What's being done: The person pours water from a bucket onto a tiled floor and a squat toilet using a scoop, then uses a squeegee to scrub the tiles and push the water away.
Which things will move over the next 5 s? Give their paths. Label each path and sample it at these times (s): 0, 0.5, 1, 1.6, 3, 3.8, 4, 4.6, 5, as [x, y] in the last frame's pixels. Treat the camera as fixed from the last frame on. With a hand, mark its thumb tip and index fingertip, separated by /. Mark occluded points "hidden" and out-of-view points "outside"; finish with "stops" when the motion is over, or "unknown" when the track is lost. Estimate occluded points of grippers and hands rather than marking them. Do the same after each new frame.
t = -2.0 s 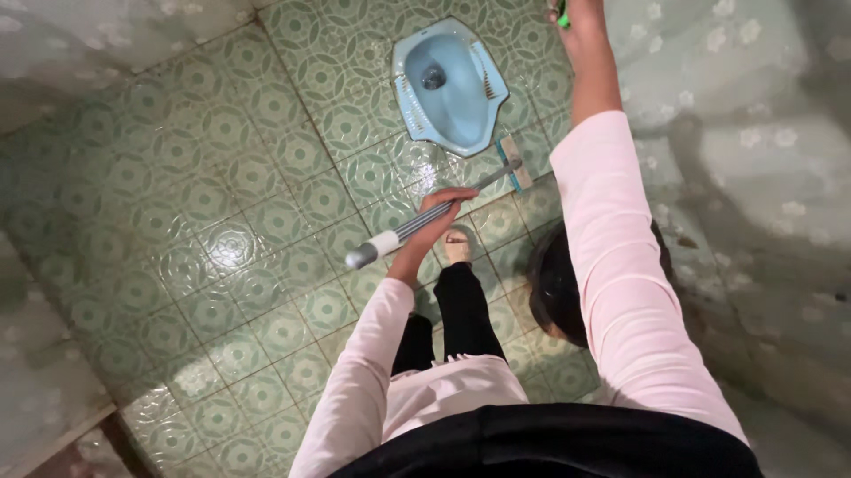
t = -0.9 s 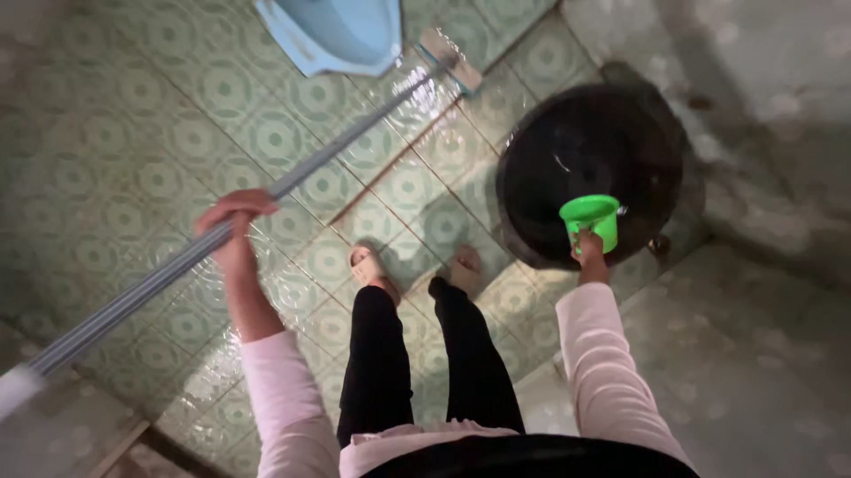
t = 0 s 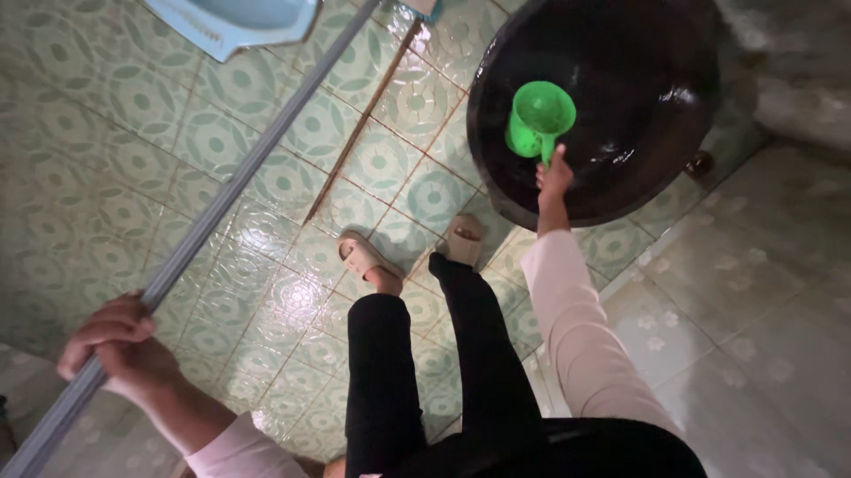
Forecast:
long-handled grey floor squeegee brush: [239, 179] [186, 250] [12, 381] outside outside outside outside outside outside
green plastic water scoop: [540, 119] [518, 116] [354, 129] [148, 181] outside outside outside outside outside
left hand: [110, 322]/[129, 333] [128, 298]/[149, 267] outside outside outside outside outside outside outside
right hand: [561, 137]/[545, 158] [554, 163]/[535, 178] [410, 161]/[409, 189] [186, 170]/[206, 185] [0, 77]/[7, 91] outside outside outside outside

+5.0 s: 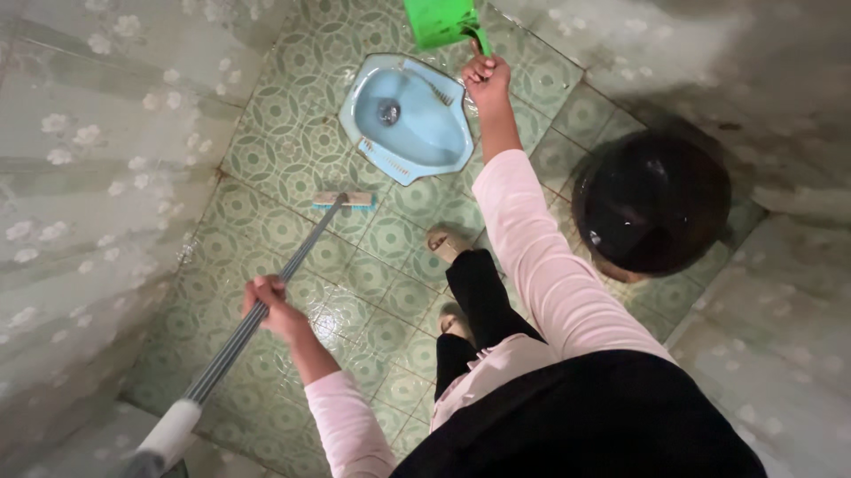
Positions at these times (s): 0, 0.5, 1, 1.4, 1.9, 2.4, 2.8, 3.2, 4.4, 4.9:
long-handled grey floor squeegee brush: [287, 272] [312, 279] [409, 287] [472, 268] [482, 280] [512, 251] [555, 236] [550, 236] [555, 239] [564, 238]
green plastic water scoop: [443, 19] [464, 120] [557, 220] [645, 231] [640, 233] [616, 196] [617, 159] [622, 139] [671, 175] [666, 219]
left hand: [258, 278]/[274, 286] [291, 273]/[304, 284] [388, 271]/[395, 283] [439, 257]/[438, 270] [399, 380]/[393, 347] [438, 299]/[427, 256] [528, 221]/[520, 232] [529, 221]/[519, 235] [539, 228]/[528, 239] [550, 229]/[536, 243]
right hand: [487, 47]/[472, 36] [504, 156]/[495, 164] [574, 232]/[567, 235] [637, 244]/[642, 236] [625, 244]/[634, 236] [635, 208]/[630, 207] [637, 167]/[629, 171] [639, 128]/[634, 140] [698, 173]/[690, 174] [683, 215]/[682, 212]

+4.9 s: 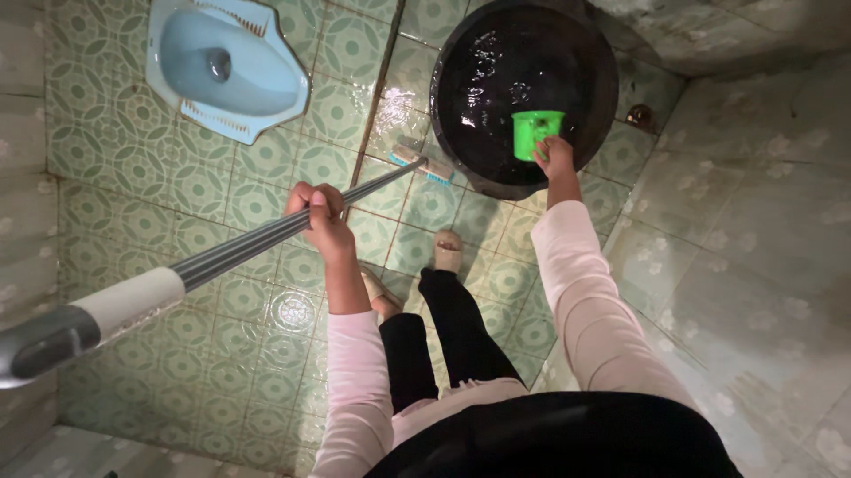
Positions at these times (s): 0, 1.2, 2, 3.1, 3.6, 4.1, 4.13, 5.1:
long-handled grey floor squeegee brush: [346, 198] [354, 251] [281, 264] [282, 256] [195, 234] [233, 249] [229, 247] [167, 237]
green plastic water scoop: [537, 134] [504, 121] stops
left hand: [318, 192]/[318, 210] [374, 234]/[383, 223] [332, 258]/[327, 250] [317, 244]/[290, 241] [232, 220]/[205, 221] [272, 239]/[246, 239] [268, 237]/[241, 237] [215, 222]/[178, 224]
right hand: [544, 126]/[545, 123] [377, 225]/[348, 273] [335, 284]/[340, 288] [352, 310]/[347, 283] [265, 279]/[256, 266] [308, 300]/[302, 293] [304, 296]/[298, 290] [250, 279]/[259, 294]

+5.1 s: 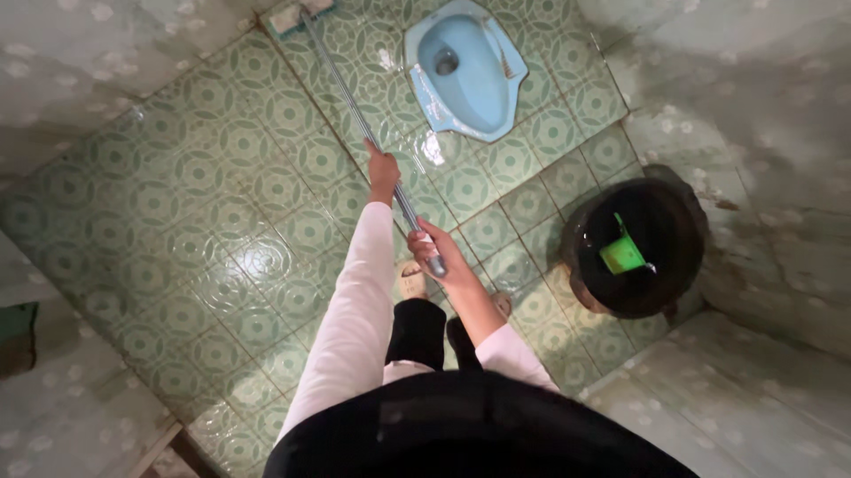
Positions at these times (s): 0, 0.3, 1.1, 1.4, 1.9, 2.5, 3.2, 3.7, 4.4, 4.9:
long-handled grey floor squeegee brush: [371, 137] [415, 212] [409, 203] [365, 155] [400, 195] [387, 195] [371, 165] [363, 142] [372, 158] [417, 203]
left hand: [392, 154]/[361, 132] [438, 230]/[410, 210] [429, 224]/[402, 206] [383, 155]/[356, 135] [421, 215]/[393, 197] [410, 212]/[381, 195] [393, 185]/[368, 167] [387, 159]/[357, 141] [391, 174]/[367, 150] [437, 222]/[407, 202]
right hand: [426, 223]/[429, 241] [477, 300]/[477, 316] [467, 299]/[449, 296] [417, 237]/[399, 239] [460, 288]/[441, 293] [450, 286]/[449, 301] [429, 258]/[425, 273] [422, 232]/[416, 246] [420, 250]/[412, 258] [467, 299]/[459, 306]

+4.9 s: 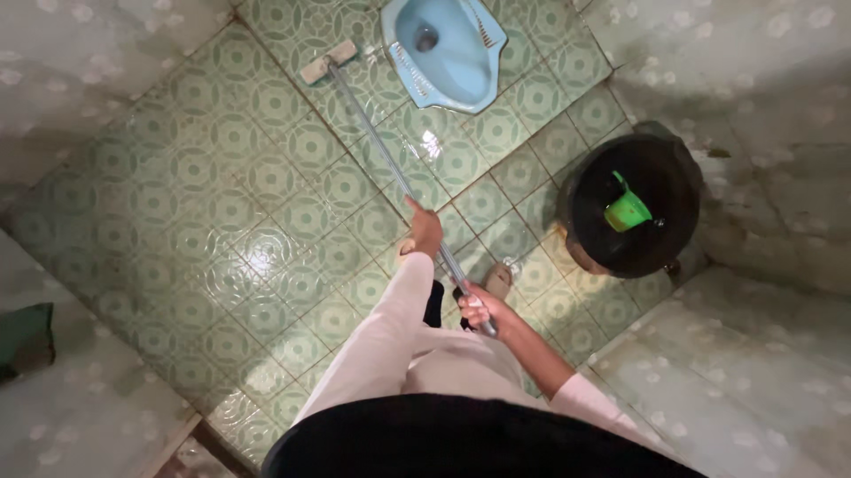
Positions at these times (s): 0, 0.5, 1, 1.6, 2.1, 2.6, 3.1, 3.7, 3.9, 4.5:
long-handled grey floor squeegee brush: [407, 193] [364, 150] [412, 194] [452, 225] [425, 181] [402, 172] [437, 227] [386, 122] [438, 185] [396, 103]
left hand: [429, 210]/[397, 194] [382, 160]/[362, 149] [432, 210]/[425, 199] [475, 241]/[445, 225] [441, 184]/[413, 168] [418, 187]/[414, 176] [458, 248]/[430, 230] [407, 144]/[376, 125] [454, 208]/[422, 189] [422, 127]/[385, 107]
right hand: [465, 283]/[457, 290] [422, 243]/[405, 247] [465, 290]/[456, 299] [528, 339]/[512, 333] [485, 283]/[478, 288] [451, 270]/[445, 274] [497, 342]/[494, 323] [447, 212]/[441, 197] [498, 281]/[492, 277] [453, 196]/[452, 171]

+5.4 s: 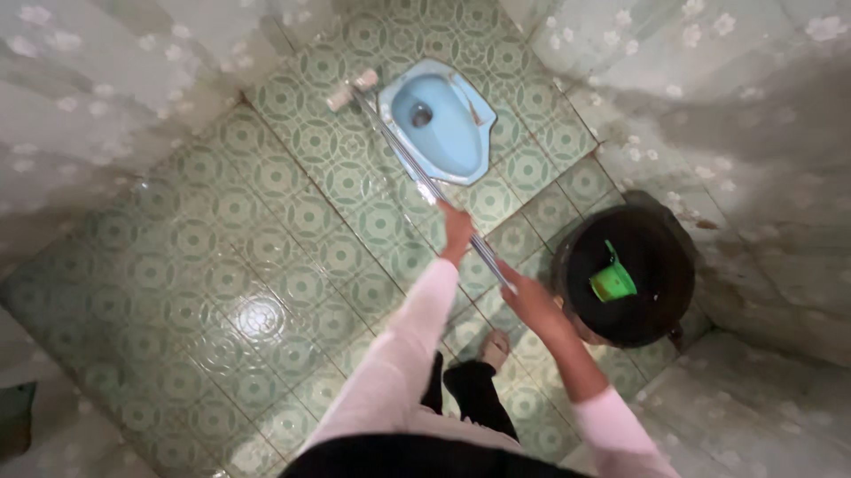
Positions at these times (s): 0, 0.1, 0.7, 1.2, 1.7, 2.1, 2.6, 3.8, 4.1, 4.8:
long-handled grey floor squeegee brush: [433, 190] [442, 195] [456, 189] [442, 162] [424, 149] [444, 224] [377, 182] [385, 233] [346, 193] [390, 236]
left hand: [467, 208]/[431, 193] [471, 213]/[438, 199] [482, 204]/[460, 192] [468, 173]/[432, 156] [447, 155]/[412, 137] [473, 242]/[438, 223] [404, 205]/[370, 189] [411, 248]/[376, 228] [369, 203]/[337, 188] [412, 245]/[382, 228]
right hand: [500, 284]/[496, 256] [512, 293]/[507, 265] [521, 280]/[518, 252] [501, 251]/[501, 223] [473, 238]/[474, 213] [516, 323]/[514, 293] [436, 275]/[435, 248] [444, 332]/[446, 301] [398, 285]/[398, 261] [447, 318]/[441, 314]

